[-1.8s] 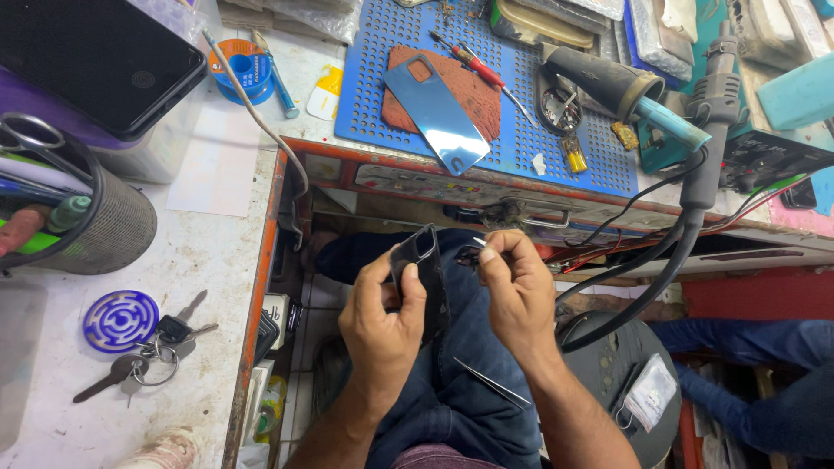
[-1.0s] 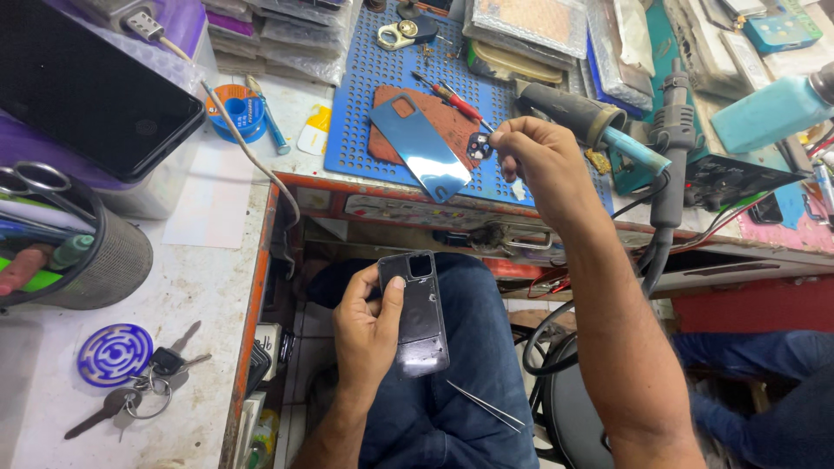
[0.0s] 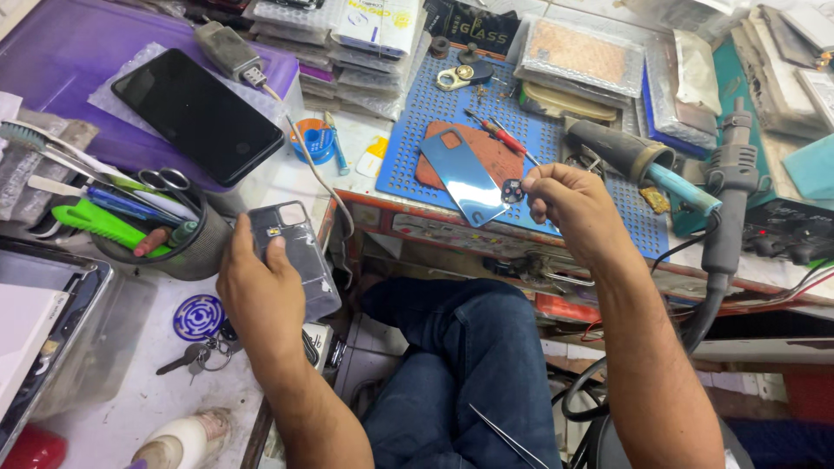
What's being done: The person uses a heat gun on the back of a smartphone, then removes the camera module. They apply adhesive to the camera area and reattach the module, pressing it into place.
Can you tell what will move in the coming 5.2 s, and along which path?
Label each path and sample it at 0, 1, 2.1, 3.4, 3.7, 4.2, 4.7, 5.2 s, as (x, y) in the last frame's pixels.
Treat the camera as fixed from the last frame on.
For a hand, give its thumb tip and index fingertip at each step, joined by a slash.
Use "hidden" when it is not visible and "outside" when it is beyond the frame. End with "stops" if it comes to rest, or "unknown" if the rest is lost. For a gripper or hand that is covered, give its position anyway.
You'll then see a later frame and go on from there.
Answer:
black phone back housing: (294, 261) (285, 246) (292, 258) stops
shiny blue phone back panel: (464, 176) (464, 176) (464, 176) (464, 176) (460, 168) (469, 149) (456, 214) (470, 305)
small black camera lens module: (512, 191) (533, 215) (492, 234) (557, 219) (548, 210) (546, 211) (542, 237) (529, 280)
left hand: (280, 238)/(245, 213) (338, 238)/(315, 220) (772, 253)/outside (501, 193)/(432, 161) (515, 195)/(443, 153) (494, 196)/(442, 147) (478, 245)/(476, 223) (482, 303)/(485, 276)
right hand: (533, 184)/(528, 190) (553, 209)/(546, 212) (508, 228)/(502, 231) (578, 215)/(574, 218) (568, 205)/(562, 209) (568, 205)/(562, 207) (563, 232)/(557, 233) (551, 276)/(546, 275)

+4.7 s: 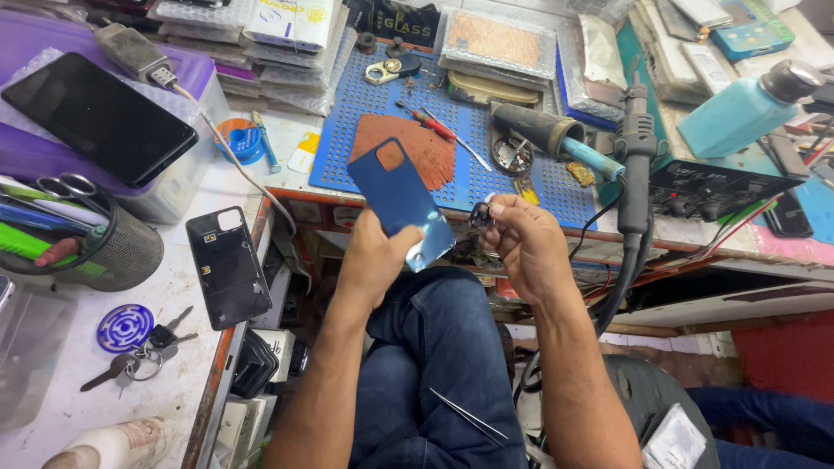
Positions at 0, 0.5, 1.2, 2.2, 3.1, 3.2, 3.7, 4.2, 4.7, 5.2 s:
shiny blue phone back panel: (401, 203) (413, 290) (424, 312) (422, 321) (420, 323) (420, 323) (417, 327) (420, 328) (418, 335) (415, 333)
small black camera lens module: (481, 216) (465, 259) (446, 275) (437, 285) (437, 286) (436, 286) (428, 286) (435, 288) (431, 292) (424, 284)
small silver scalpel blade: hidden hidden (458, 267) (455, 274) (475, 282) (475, 282) (460, 265) (449, 279) (446, 282) hidden
left hand: (420, 230)/(417, 209) (420, 286)/(423, 259) (428, 292)/(433, 277) (440, 303)/(433, 272) (437, 302)/(434, 274) (439, 301)/(434, 274) (430, 300)/(427, 276) (435, 306)/(433, 280) (426, 305)/(424, 270) (416, 297)/(417, 265)
right hand: (500, 209)/(495, 211) (490, 254)/(485, 253) (464, 273)/(463, 276) (456, 283)/(459, 281) (457, 283)/(459, 281) (456, 284)/(459, 280) (470, 282)/(463, 271) (460, 291)/(458, 282) (453, 292)/(450, 283) (446, 288)/(444, 279)

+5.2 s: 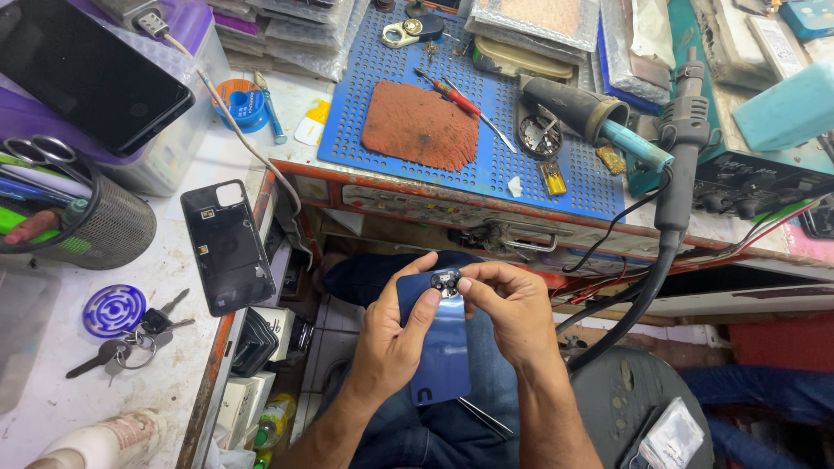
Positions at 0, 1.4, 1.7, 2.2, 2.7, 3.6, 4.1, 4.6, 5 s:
black phone back housing: (228, 248) (228, 248) (228, 248) (228, 248) (228, 248) (228, 248) (253, 251) (359, 309) (374, 310)
shiny blue phone back panel: (434, 336) (422, 313) (410, 301) (464, 153) outside outside stops
small black camera lens module: (446, 283) (426, 264) (411, 249) (464, 99) outside outside outside hidden hidden
small silver scalpel blade: hidden (462, 301) (462, 283) hidden hidden (401, 120) stops
left hand: (435, 296)/(435, 259) (436, 285)/(409, 236) (424, 276)/(387, 223) (435, 281)/(370, 213) (434, 303)/(414, 257) (338, 297)/(321, 265) (274, 304)/(292, 279) (292, 297)/(372, 258) (318, 295)/(389, 265)
right hand: (465, 283)/(461, 273) (452, 318)/(452, 288) (431, 337)/(459, 276) (476, 215)/(533, 144) (521, 45)/outside (378, 121)/(372, 107) (281, 262)/(275, 242) (396, 320)/(396, 301) (420, 324)/(428, 309)

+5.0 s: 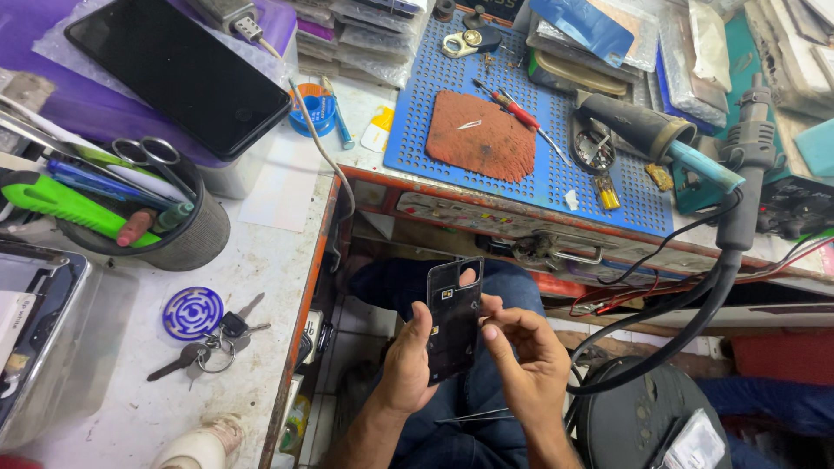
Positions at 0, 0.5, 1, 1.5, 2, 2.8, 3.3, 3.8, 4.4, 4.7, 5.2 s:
black phone back housing: (453, 319) (469, 317) (478, 319) (479, 326) (467, 335) (445, 325) (442, 321) (446, 320) (449, 322) (448, 324) (444, 310)
left hand: (414, 303)/(470, 276) (439, 316)/(485, 291) (460, 341)/(493, 296) (458, 344)/(493, 305) (424, 303)/(491, 286) (414, 308)/(455, 277) (393, 297)/(455, 270) (398, 296)/(465, 277) (400, 293)/(470, 278) (400, 294)/(466, 276) (399, 287)/(459, 269)
right hand: (490, 335)/(498, 320) (499, 331)/(507, 309) (487, 320)/(497, 299) (491, 324)/(497, 310) (525, 320)/(533, 306) (454, 368)/(493, 318) (506, 356)/(537, 319) (503, 361)/(527, 327) (496, 364)/(517, 328) (495, 363)/(513, 326) (533, 289)/(544, 263)

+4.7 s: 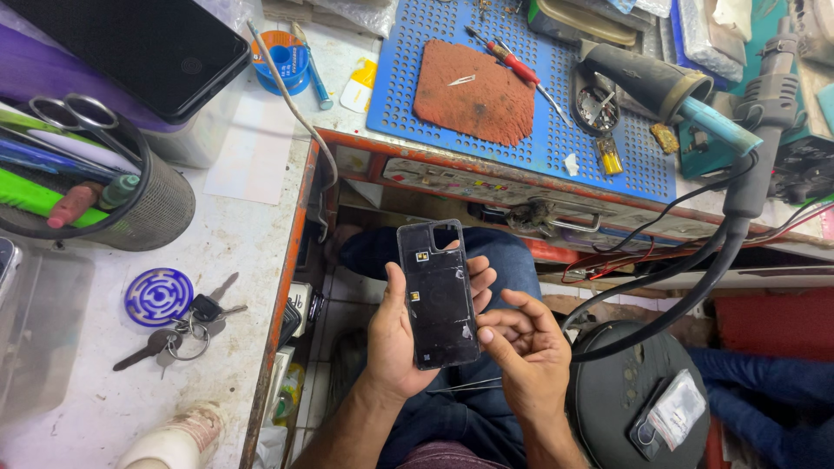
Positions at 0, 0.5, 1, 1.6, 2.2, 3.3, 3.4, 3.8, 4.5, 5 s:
black phone back housing: (438, 294) (434, 279) (447, 197) (466, 87) stops
small silver scalpel blade: (461, 79) (461, 79) (462, 86) (518, 82) (494, 83) stops
left hand: (385, 264)/(457, 243) (383, 256)/(449, 235) (460, 195)/(443, 165) (482, 97)/(451, 11) (493, 156)/(458, 22) (493, 157)/(454, 24) stops
right hand: (488, 333)/(507, 294) (529, 256)/(541, 227) (471, 83)/(470, 70) (532, 82)/(529, 68) (507, 79)/(503, 70) stops

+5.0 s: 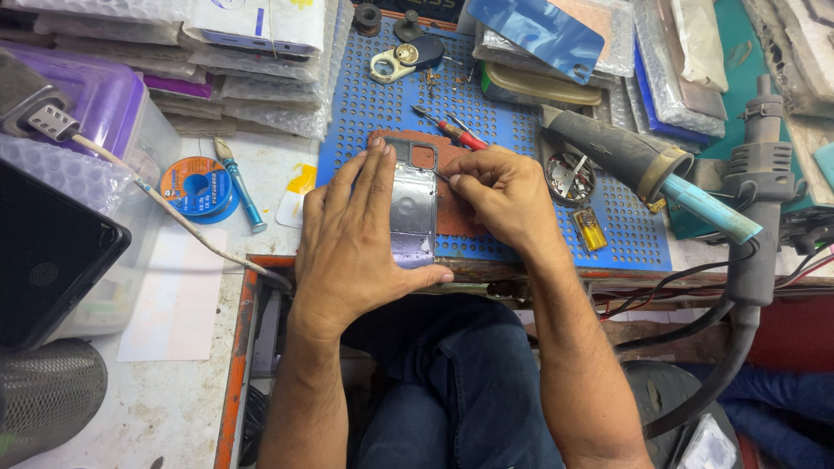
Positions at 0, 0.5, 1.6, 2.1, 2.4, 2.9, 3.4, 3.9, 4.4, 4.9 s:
small silver scalpel blade: (443, 177) (444, 176) (452, 179) (463, 176) (464, 192) stops
white squeeze bottle with needle tip: hidden hidden hidden hidden hidden hidden hidden (482, 212) (548, 149) (540, 140)
left hand: (447, 282)/(383, 145) (448, 281)/(384, 146) (449, 283)/(380, 147) (422, 268)/(387, 151) (421, 273)/(373, 149) (435, 271)/(368, 151) (438, 265)/(354, 145) (415, 259)/(352, 140) (410, 257)/(335, 139) (410, 257)/(335, 139)
right hand: (459, 179)/(450, 171) (459, 180)/(453, 172) (467, 178)/(459, 175) (471, 182)/(472, 172) (339, 367)/(349, 309) outside outside (485, 236)/(509, 176) (561, 158)/(554, 131) (557, 157)/(539, 129)

